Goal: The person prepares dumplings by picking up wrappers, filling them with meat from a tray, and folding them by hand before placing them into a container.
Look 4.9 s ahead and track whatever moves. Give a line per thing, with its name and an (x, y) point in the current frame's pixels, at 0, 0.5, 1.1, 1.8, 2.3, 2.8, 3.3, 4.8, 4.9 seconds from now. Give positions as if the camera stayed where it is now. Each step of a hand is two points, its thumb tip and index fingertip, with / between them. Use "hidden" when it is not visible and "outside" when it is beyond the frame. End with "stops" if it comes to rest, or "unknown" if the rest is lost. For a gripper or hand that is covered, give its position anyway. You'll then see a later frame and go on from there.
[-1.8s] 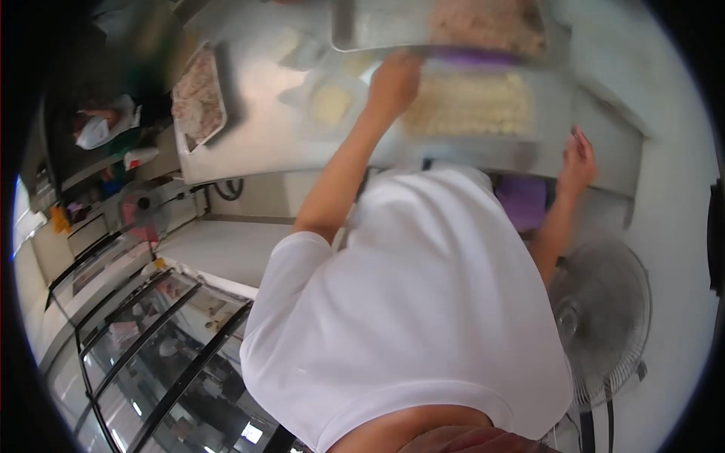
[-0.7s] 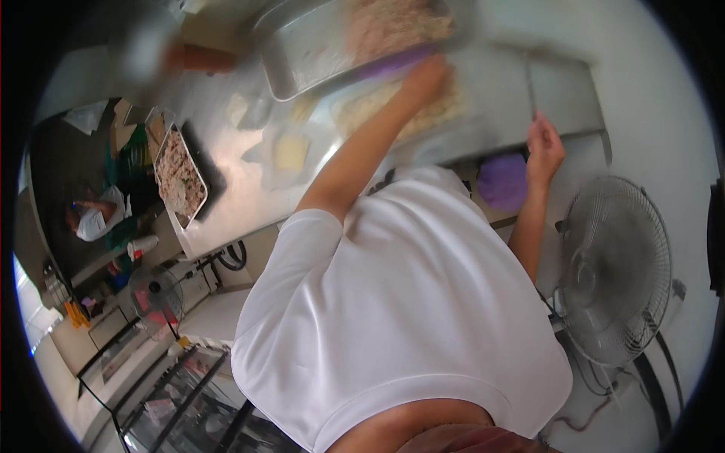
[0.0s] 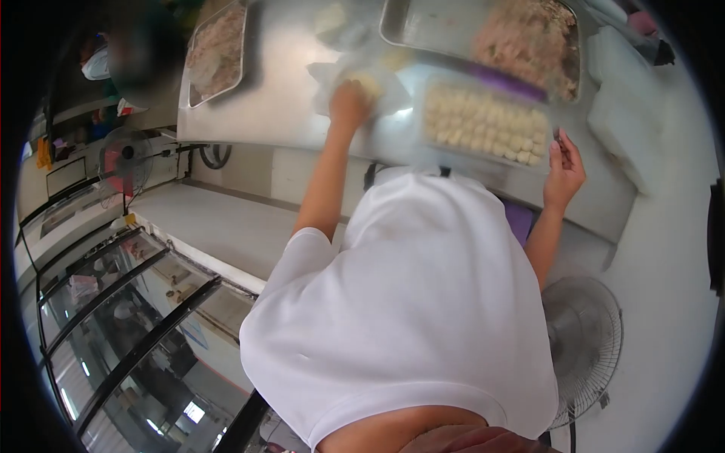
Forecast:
metal spreading knife: (554, 119) (526, 108) (503, 113) (479, 97) (386, 85) hidden hidden (494, 54) (490, 51)
yellow dumpling wrapper: hidden hidden (364, 92) (361, 89) (351, 90) (312, 76) (353, 76) (448, 33) (446, 31)
left hand: (372, 93)/(359, 89) (365, 87)/(358, 85) (363, 85)/(362, 85) (351, 80)/(350, 80) (337, 79)/(340, 81) (296, 72)/(307, 63) (348, 76)/(356, 61) (433, 19)/(453, 9) (428, 20)/(448, 10)
right hand: (554, 140)/(562, 128) (531, 139)/(538, 126) (514, 140)/(517, 123) (500, 127)/(497, 110) (411, 95)/(400, 88) (536, 69)/(528, 58) (542, 71)/(540, 71) (522, 80)/(518, 61) (517, 78)/(511, 58)

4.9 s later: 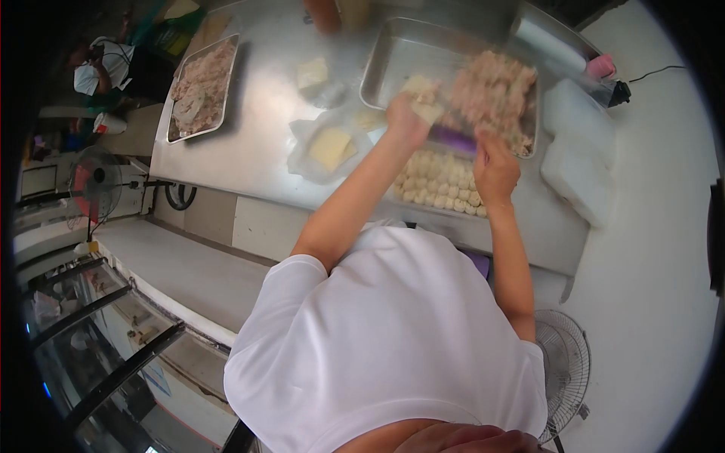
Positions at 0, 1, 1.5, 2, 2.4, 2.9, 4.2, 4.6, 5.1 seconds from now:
metal spreading knife: (461, 120) (447, 134) (450, 142) (481, 152) (487, 187) (516, 199) (534, 228) (522, 204) (500, 176)
yellow dumpling wrapper: (423, 99) (422, 116) (411, 123) (398, 125) (355, 91) (407, 124) hidden hidden hidden
left hand: (409, 88)/(426, 78) (410, 94)/(427, 90) (429, 137)/(432, 115) (409, 133)/(414, 132) (306, 92)/(343, 116) (374, 89)/(396, 119) (482, 179)/(486, 167) (356, 144)/(351, 134) (328, 145)/(320, 143)
right hand: (482, 143)/(478, 126) (473, 155)/(469, 143) (468, 164)/(466, 147) (509, 179)/(512, 163) (496, 200)/(498, 186) (515, 210)/(519, 199) (536, 234)/(540, 225) (525, 218)/(529, 206) (511, 204)/(514, 192)

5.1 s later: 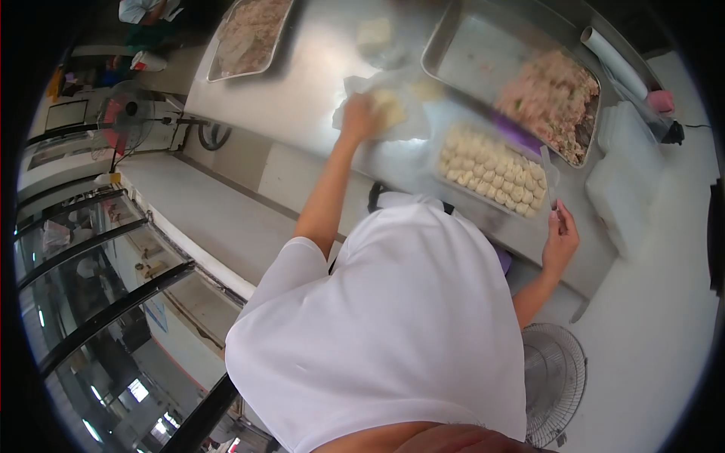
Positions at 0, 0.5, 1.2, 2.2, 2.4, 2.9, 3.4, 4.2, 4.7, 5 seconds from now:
metal spreading knife: (549, 179) (544, 169) (537, 169) (532, 170) (533, 172) (536, 168) (561, 175) (579, 150) (566, 137) (557, 128)
yellow dumpling wrapper: hidden (382, 107) (386, 104) (394, 98) (407, 103) (428, 108) (439, 115) (433, 115) (418, 120) (421, 119)
left hand: (379, 106)/(371, 102) (367, 86)/(370, 84) (388, 88)/(388, 91) (385, 99)/(390, 81) (394, 100)/(400, 87) (416, 90)/(437, 87) (433, 99)/(447, 91) (422, 99)/(439, 96) (410, 104)/(423, 99) (414, 101)/(426, 96)
right hand: (554, 210)/(559, 199) (547, 202)/(552, 189) (542, 199)/(547, 186) (540, 201)/(544, 188) (538, 200)/(542, 187) (540, 199)/(544, 185) (568, 192)/(567, 182) (596, 163)/(591, 155) (585, 142)/(583, 143) (564, 130)/(564, 133)

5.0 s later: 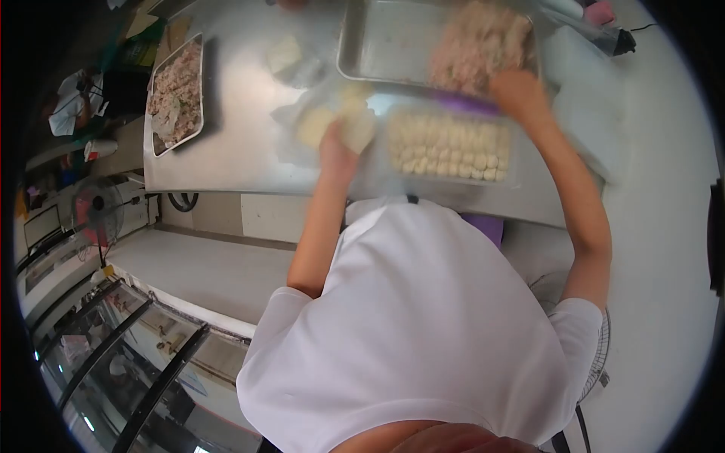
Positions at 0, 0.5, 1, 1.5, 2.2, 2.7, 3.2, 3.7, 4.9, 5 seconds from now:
metal spreading knife: (497, 84) (480, 77) (421, 86) (451, 97) (509, 116) (453, 96) (505, 88) (450, 95) (475, 101) (469, 108)
yellow dumpling wrapper: (355, 128) (360, 118) (373, 83) (378, 74) (388, 70) (402, 74) (405, 69) (407, 79) (419, 71) (409, 84)
left hand: (340, 113)/(352, 103) (351, 105)/(360, 99) (363, 71)/(372, 60) (358, 67)/(374, 54) (377, 61)/(387, 47) (375, 65)/(397, 52) (381, 61)/(401, 48) (389, 66)/(405, 54) (424, 109)/(424, 70) (427, 103)/(432, 71)
right hand: (503, 84)/(505, 87) (499, 79)/(492, 76) (452, 89)/(443, 81) (469, 101)/(464, 88) (529, 124)/(529, 119) (476, 106)/(472, 97) (531, 116)/(531, 109) (476, 111)/(473, 103) (498, 118)/(498, 109) (498, 124)/(497, 112)

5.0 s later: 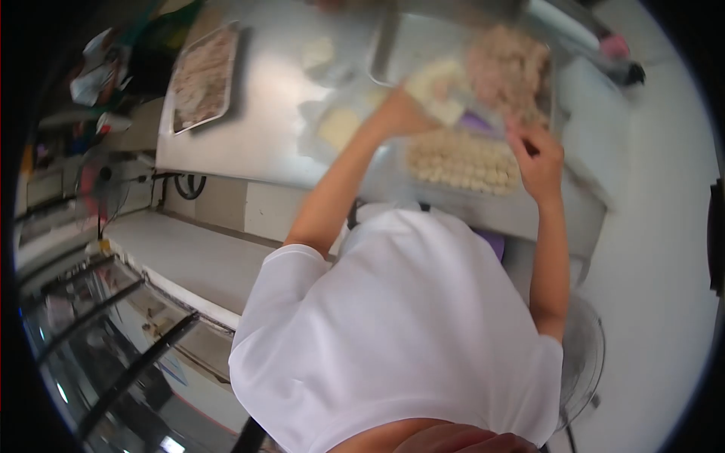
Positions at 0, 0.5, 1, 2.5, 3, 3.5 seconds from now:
metal spreading knife: (489, 118) (488, 119) (507, 120) (556, 189) (555, 207) (551, 187)
yellow dumpling wrapper: (437, 91) (452, 104) (389, 73) hidden hidden (511, 144)
left hand: (452, 109)/(460, 81) (450, 112)/(457, 92) (395, 56)/(403, 59) (485, 153)/(484, 137) (492, 154)/(488, 146) (504, 164)/(511, 150)
right hand: (514, 134)/(514, 124) (517, 132)/(514, 118) (532, 138)/(531, 130) (555, 199)/(556, 193) (554, 217)/(556, 210) (549, 204)/(552, 197)

